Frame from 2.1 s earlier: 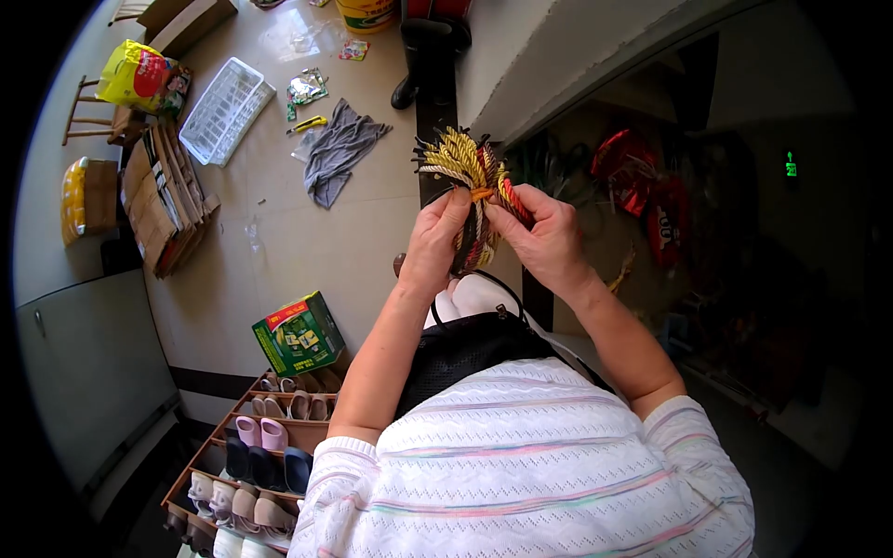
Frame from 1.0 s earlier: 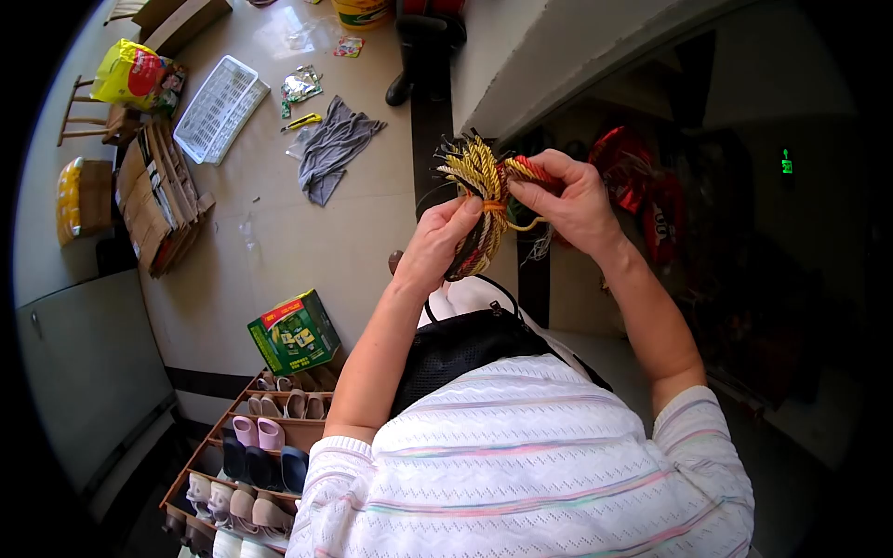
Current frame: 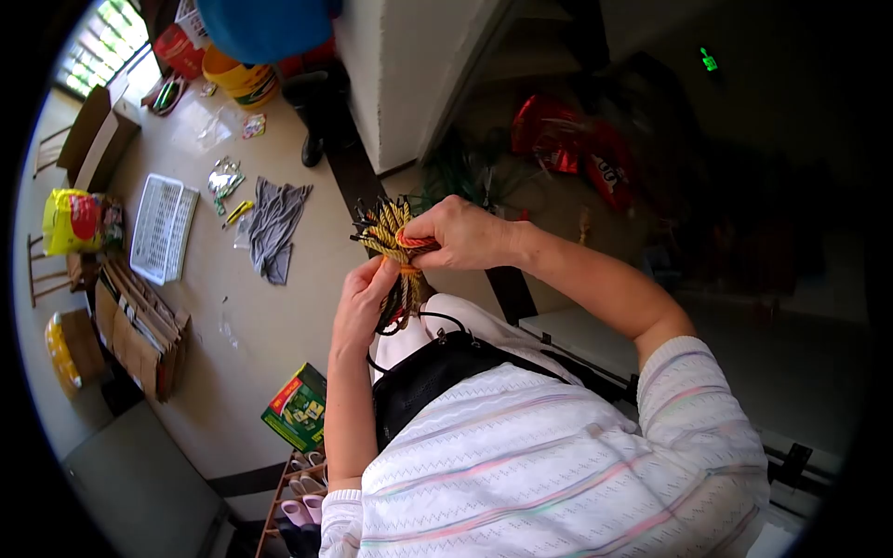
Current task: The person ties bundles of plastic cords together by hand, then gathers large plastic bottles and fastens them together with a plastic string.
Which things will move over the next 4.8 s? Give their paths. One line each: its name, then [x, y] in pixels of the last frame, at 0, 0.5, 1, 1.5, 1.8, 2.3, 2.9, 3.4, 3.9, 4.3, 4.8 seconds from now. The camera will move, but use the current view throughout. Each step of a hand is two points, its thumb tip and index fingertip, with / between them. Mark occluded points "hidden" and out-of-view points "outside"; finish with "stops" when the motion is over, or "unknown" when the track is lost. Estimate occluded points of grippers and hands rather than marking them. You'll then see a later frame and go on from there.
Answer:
bundle of yellow, red and brown cords: [399, 262] [459, 245] [404, 247] [382, 253] [399, 258] [418, 251] [411, 256] [405, 261] [411, 244] [419, 239] [421, 237]
left hand: [393, 258]/[410, 265] [456, 243]/[461, 252] [401, 232]/[418, 248] [378, 237]/[395, 255] [394, 250]/[404, 269] [411, 278]/[398, 267] [408, 248]/[414, 263] [408, 249]/[414, 269] [410, 270]/[403, 254] [415, 258]/[414, 253] [409, 261]/[415, 227]
right hand: [419, 260]/[418, 248] [481, 239]/[488, 237] [419, 259]/[432, 244] [393, 257]/[411, 246] [407, 274]/[423, 263] [417, 284]/[416, 286] [416, 274]/[432, 267] [418, 262]/[436, 258] [425, 271]/[420, 272] [429, 264]/[424, 265] [432, 250]/[430, 259]

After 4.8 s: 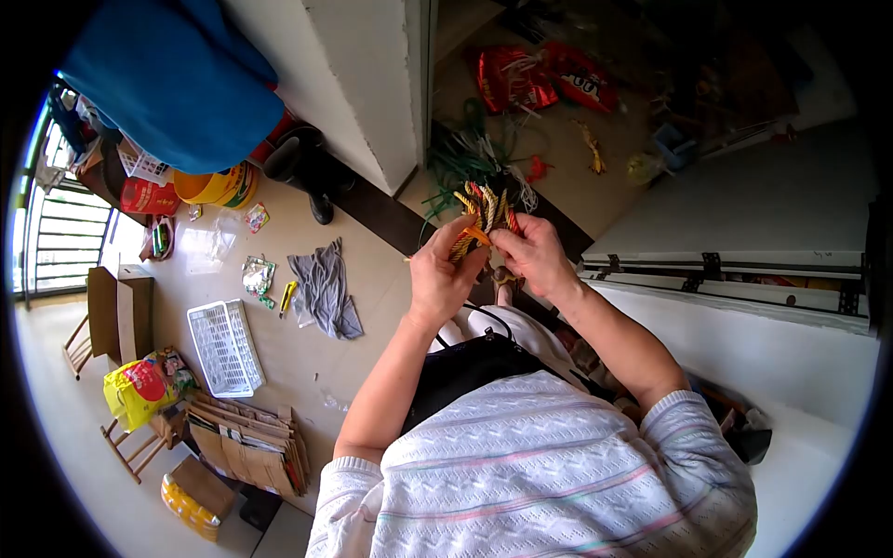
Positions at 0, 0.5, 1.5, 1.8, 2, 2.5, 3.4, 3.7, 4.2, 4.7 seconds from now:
bundle of yellow, red and brown cords: [480, 227] [484, 256] [424, 292] [413, 248] [415, 239] [432, 249] [428, 253] [399, 259] [434, 269] [403, 257]
left hand: [481, 252]/[470, 222] [483, 263]/[481, 235] [424, 266]/[425, 247] [424, 263]/[408, 241] [425, 259]/[413, 242] [431, 246]/[420, 234] [416, 231]/[428, 225] [377, 258]/[398, 229] [423, 298]/[438, 246] [372, 237]/[396, 224]
right hand: [495, 234]/[497, 241] [499, 252]/[520, 244] [445, 268]/[446, 262] [440, 253]/[440, 249] [440, 252]/[443, 258] [466, 195]/[476, 204] [470, 236]/[450, 232] [493, 215]/[471, 221] [476, 252]/[466, 261] [511, 204]/[494, 206]

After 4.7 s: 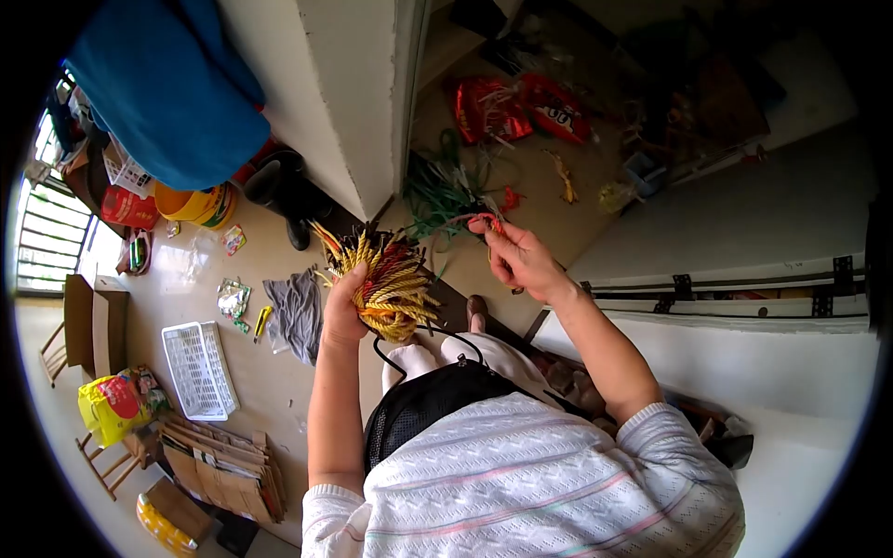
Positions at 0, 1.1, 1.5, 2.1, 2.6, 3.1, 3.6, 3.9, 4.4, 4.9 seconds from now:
bundle of yellow, red and brown cords: [386, 283] [388, 314] [368, 315] [423, 324] [393, 318] [384, 315] [376, 280] [374, 287] [380, 290] [385, 291]
single yellow cord: hidden [493, 329] [525, 317] [496, 278] [463, 233] [606, 171] [422, 293] [420, 288] [429, 283] [432, 290]
left hand: [357, 263]/[380, 252] [360, 280]/[371, 275] [337, 286]/[344, 277] [430, 312]/[431, 306] [401, 292]/[401, 292] [377, 292]/[384, 288] [327, 250]/[356, 240] [334, 254]/[358, 245] [347, 258]/[371, 248] [359, 261]/[376, 253]
right hand: [490, 233]/[473, 235] [506, 300]/[499, 308] [532, 279]/[528, 280] [409, 255]/[405, 272] [509, 139]/[503, 143] [676, 100]/[665, 103] [399, 299]/[404, 301] [398, 292]/[401, 290] [408, 295]/[411, 292] [412, 297]/[411, 288]

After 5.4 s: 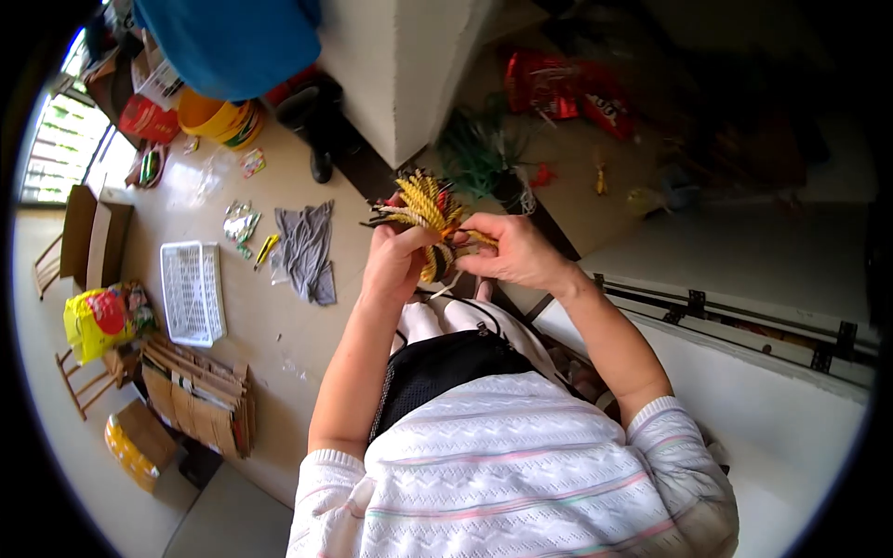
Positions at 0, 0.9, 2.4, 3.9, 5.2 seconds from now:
bundle of yellow, red and brown cords: [430, 226] [454, 230] [453, 230] [466, 239] [457, 235]
single yellow cord: [479, 239] [507, 239] [491, 236] hidden [541, 223]
left hand: [438, 234]/[428, 188] [453, 219]/[444, 198] [455, 226]/[451, 216] [471, 237]/[466, 222] [457, 227]/[456, 215]
right hand: [465, 261]/[461, 244] [487, 242]/[482, 238] [479, 241]/[479, 230] [494, 236]/[491, 234] [538, 187]/[534, 180]

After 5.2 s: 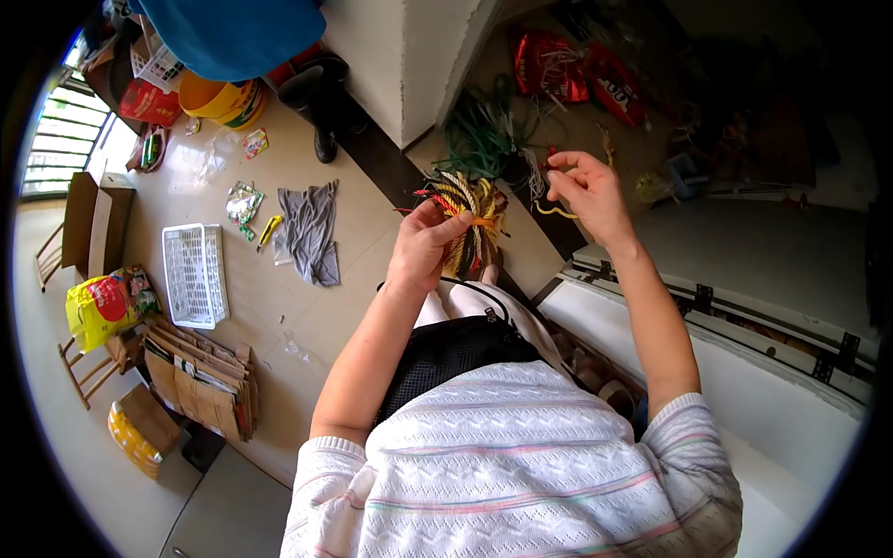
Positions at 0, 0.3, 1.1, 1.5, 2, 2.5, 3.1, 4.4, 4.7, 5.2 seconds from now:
bundle of yellow, red and brown cords: [467, 222] [463, 209] [455, 201] [455, 201] [451, 201] [464, 221] [474, 227] [483, 223] [491, 225] [487, 208]
left hand: [467, 214]/[466, 201] [464, 203]/[461, 192] [466, 214]/[452, 198] [472, 215]/[463, 204] [462, 210]/[448, 201] [470, 218]/[464, 201] [483, 234]/[483, 214] [485, 246]/[486, 218] [497, 249]/[494, 216] [490, 237]/[485, 219]
right hand: [553, 175]/[550, 167] [497, 218]/[494, 210] [483, 220]/[482, 222] [488, 226]/[488, 225] [482, 220]/[477, 216] [492, 233]/[494, 216] [500, 228]/[508, 220] [507, 245]/[506, 243] [508, 230]/[510, 233] [502, 222]/[507, 221]

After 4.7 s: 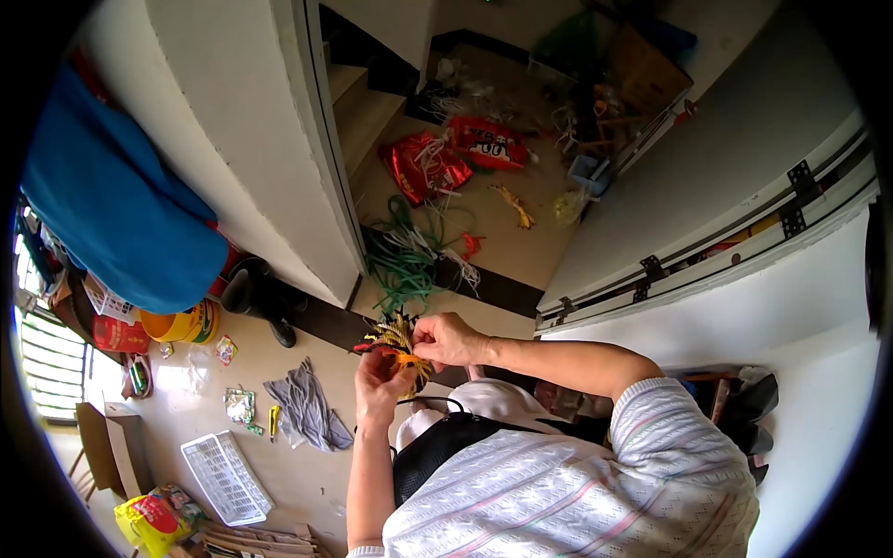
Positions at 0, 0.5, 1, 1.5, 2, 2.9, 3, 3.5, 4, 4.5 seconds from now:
bundle of yellow, red and brown cords: [399, 354] [389, 344] [391, 348] [395, 352] [401, 356] [388, 357] [373, 355] [321, 381] [388, 396] [364, 399]
left hand: [411, 369]/[397, 346] [404, 362]/[393, 352] [401, 357]/[389, 349] [404, 361]/[389, 348] [405, 365]/[392, 347] [382, 363]/[373, 348] [364, 363]/[356, 347] [317, 386]/[308, 380] [378, 402]/[376, 398] [373, 398]/[368, 397]
right hand: [414, 350]/[419, 351] [404, 348]/[409, 345] [407, 344]/[409, 348] [411, 348]/[414, 356] [410, 355]/[418, 359] [445, 275]/[449, 280] [443, 279]/[445, 283] [488, 393]/[488, 389] [468, 431]/[468, 417] [415, 374]/[415, 375]

